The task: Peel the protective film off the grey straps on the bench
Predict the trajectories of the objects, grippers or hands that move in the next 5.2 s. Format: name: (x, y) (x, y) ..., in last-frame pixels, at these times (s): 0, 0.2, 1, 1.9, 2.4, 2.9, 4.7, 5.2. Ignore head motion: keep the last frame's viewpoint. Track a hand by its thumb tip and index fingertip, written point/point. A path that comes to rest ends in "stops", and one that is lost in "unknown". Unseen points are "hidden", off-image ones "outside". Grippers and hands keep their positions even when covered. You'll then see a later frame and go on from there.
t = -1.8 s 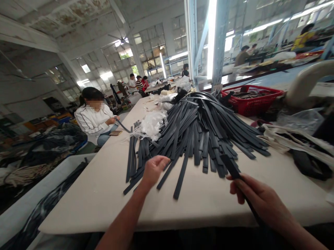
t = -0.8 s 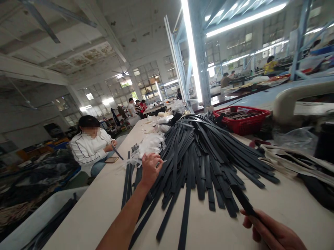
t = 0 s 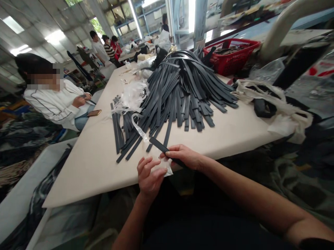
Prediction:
grey strap: (172, 156) (170, 153) (208, 177) (212, 184) (210, 188) (210, 186) (243, 220) (221, 192)
clear plastic film sleeve: (146, 139) (147, 135) (150, 141) (153, 144) (162, 148) (169, 143) (210, 178) (196, 166)
left hand: (162, 170)/(164, 171) (158, 167)/(160, 163) (172, 152)/(171, 155) (185, 164)/(184, 165) (202, 180)/(202, 179) (212, 185)/(213, 183) (260, 248)/(271, 243) (241, 201)/(250, 199)
right hand: (165, 154)/(161, 158) (165, 155)/(162, 157) (204, 175)/(206, 185) (212, 187)/(209, 190) (220, 196)/(218, 200) (224, 198)/(222, 202) unknown

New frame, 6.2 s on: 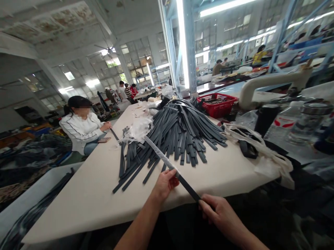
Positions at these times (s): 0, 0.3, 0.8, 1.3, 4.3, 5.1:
grey strap: (183, 181) (185, 188) (185, 195) (182, 196) outside outside
clear plastic film sleeve: (159, 153) (166, 163) (164, 163) (164, 175) outside outside
left hand: (177, 168)/(175, 173) (188, 189)/(189, 192) (187, 193)/(189, 198) (174, 184)/(182, 184) unknown
right hand: (198, 201)/(203, 213) (194, 205)/(199, 219) (212, 240)/(198, 230) (211, 227)/(201, 221) outside outside

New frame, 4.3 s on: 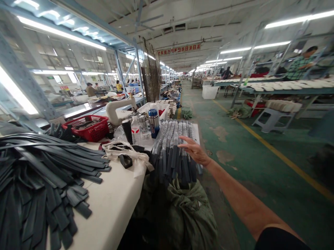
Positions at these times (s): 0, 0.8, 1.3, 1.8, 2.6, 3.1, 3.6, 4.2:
right hand: (183, 150)/(177, 148) (191, 161)/(185, 153) outside outside outside outside unknown

